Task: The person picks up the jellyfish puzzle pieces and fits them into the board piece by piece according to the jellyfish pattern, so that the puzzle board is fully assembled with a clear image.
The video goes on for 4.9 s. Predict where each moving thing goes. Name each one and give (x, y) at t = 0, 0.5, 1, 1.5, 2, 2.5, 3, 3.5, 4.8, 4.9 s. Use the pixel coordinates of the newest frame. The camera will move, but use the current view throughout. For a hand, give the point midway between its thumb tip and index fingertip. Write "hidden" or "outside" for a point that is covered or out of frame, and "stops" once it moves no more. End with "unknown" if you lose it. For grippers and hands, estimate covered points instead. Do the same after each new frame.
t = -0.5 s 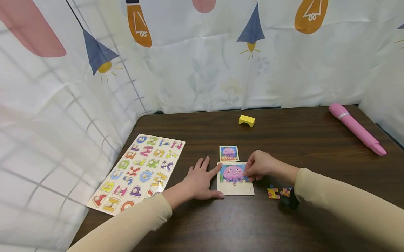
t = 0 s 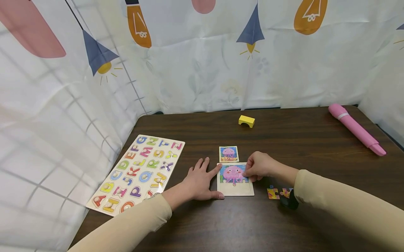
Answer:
yellow and green corner jigsaw piece: (273, 193) (273, 193) (273, 193) (273, 193) (273, 193) (273, 193) (273, 193) (272, 192) (244, 181) (238, 180)
right hand: (240, 177) (241, 177) (238, 177) (239, 178) (240, 178) (240, 178) (263, 183) (268, 196) (240, 181) (235, 181)

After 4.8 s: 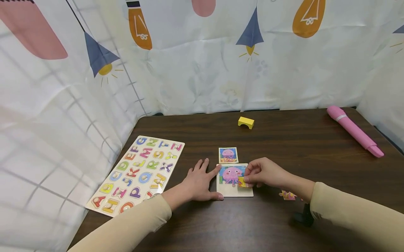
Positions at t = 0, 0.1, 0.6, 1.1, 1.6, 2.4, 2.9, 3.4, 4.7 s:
yellow and green corner jigsaw piece: (243, 181) (238, 181) (226, 187) stops
right hand: (240, 182) (234, 181) (222, 187) (221, 189) (223, 187) (222, 188) (222, 189) (222, 187) (285, 196)

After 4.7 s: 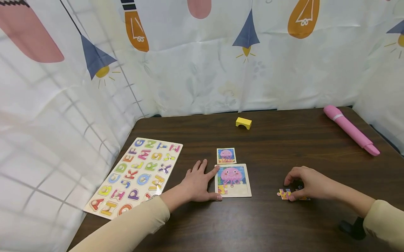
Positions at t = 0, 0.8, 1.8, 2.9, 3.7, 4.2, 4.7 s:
pink and orange jigsaw piece: (286, 195) (280, 187) (233, 188) stops
right hand: (282, 195) (278, 188) (228, 189) (229, 189) (230, 189) (248, 179) (294, 182)

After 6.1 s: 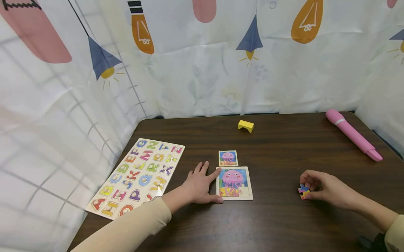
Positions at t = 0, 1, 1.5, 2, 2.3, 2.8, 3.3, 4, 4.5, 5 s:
blue and yellow corner jigsaw piece: (305, 191) (246, 190) (245, 191) (244, 192) (244, 192) (245, 192) (245, 192) hidden hidden hidden
right hand: (299, 193) (242, 189) (240, 192) (241, 192) (241, 191) (241, 191) (241, 190) (230, 187) (228, 190) (229, 191)

